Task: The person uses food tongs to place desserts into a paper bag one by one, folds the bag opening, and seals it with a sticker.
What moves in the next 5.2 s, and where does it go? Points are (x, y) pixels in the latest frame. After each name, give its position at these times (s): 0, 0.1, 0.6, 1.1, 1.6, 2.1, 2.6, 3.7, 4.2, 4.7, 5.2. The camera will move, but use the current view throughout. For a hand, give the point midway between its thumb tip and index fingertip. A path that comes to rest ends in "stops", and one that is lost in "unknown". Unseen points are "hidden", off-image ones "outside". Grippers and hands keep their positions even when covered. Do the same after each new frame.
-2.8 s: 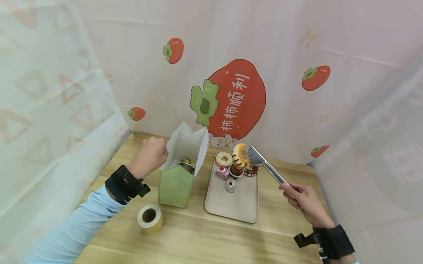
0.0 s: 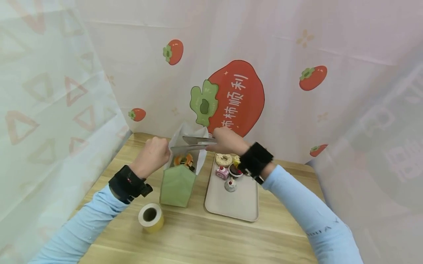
metal food tongs: (197, 144) (202, 143) (239, 148) (255, 171) (255, 190) (246, 194) (247, 195) (249, 153) (208, 159) (195, 162) (198, 162)
small white cake with red topping: (230, 185) (230, 185) (230, 185) (230, 185) (230, 185) (230, 185) (232, 185) (220, 140) (183, 160) hidden hidden
right hand: (205, 149) (211, 151) (247, 166) (261, 189) (260, 204) (252, 208) (255, 209) (263, 175) (218, 166) (200, 166) (188, 165)

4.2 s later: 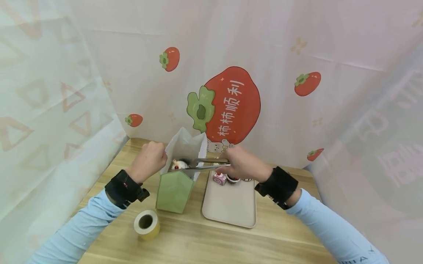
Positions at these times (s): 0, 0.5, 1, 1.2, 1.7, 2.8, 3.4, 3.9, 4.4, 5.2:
metal food tongs: (204, 164) (192, 168) (195, 167) (196, 167) (199, 167) (236, 191) (233, 193) (229, 187) (230, 188) (238, 191)
right hand: (215, 172) (196, 171) (184, 170) (183, 170) (199, 170) (245, 206) (239, 208) (234, 200) (235, 200) (243, 209)

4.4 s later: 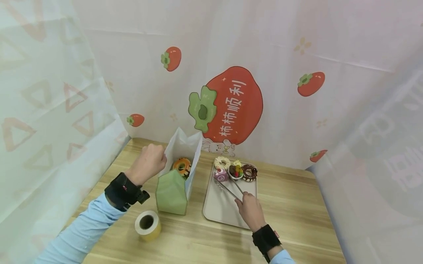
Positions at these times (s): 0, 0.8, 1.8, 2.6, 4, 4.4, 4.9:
metal food tongs: (231, 188) (239, 192) (253, 183) (211, 155) (186, 153) (209, 152) (252, 165)
pink swirl roll cake: (221, 175) (224, 176) (227, 157) (183, 150) (175, 163) stops
right hand: (237, 201) (244, 210) (260, 202) (223, 168) (196, 159) (226, 165) (264, 186)

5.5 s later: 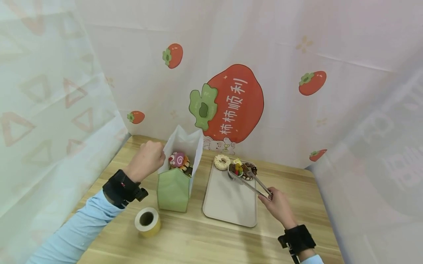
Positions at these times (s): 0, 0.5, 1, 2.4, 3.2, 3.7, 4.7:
metal food tongs: (252, 183) (249, 181) (246, 183) (251, 169) (212, 157) (194, 168) hidden
chocolate cupcake with fruit: (235, 170) (235, 170) (235, 169) (227, 151) (177, 155) (170, 177) hidden
right hand: (260, 195) (255, 192) (253, 195) (261, 192) (226, 169) (202, 172) (188, 167)

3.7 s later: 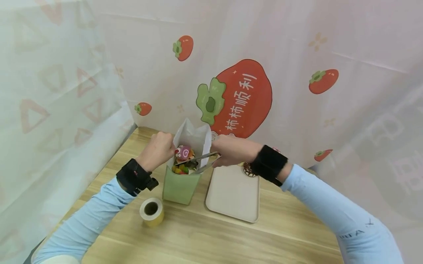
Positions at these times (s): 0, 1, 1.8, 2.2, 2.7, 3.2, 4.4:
metal food tongs: (202, 162) hidden (249, 151) (277, 167) (273, 171) (269, 170) (276, 174)
chocolate glazed donut: (250, 170) (250, 170) (250, 170) (250, 170) (250, 170) (250, 170) (257, 165)
right hand: (209, 166) (194, 161) (261, 166) (284, 184) (278, 185) (275, 186) (280, 187)

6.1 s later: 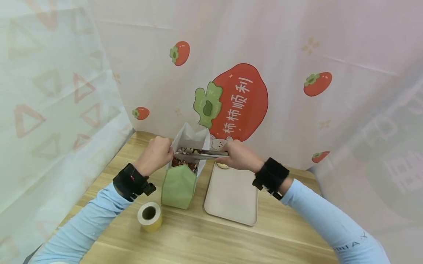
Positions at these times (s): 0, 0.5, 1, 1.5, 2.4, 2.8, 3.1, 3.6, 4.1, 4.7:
metal food tongs: (204, 154) (194, 158) (199, 151) (226, 144) (255, 168) (253, 168) (251, 167) (252, 166) (256, 167) (253, 152)
small yellow cake: (238, 162) (238, 162) (238, 162) (238, 162) (238, 162) (238, 162) (238, 162) (238, 162) (240, 162) (223, 140)
right hand: (215, 163) (201, 159) (209, 157) (241, 158) (263, 179) (261, 179) (260, 176) (262, 176) (266, 177) (272, 173)

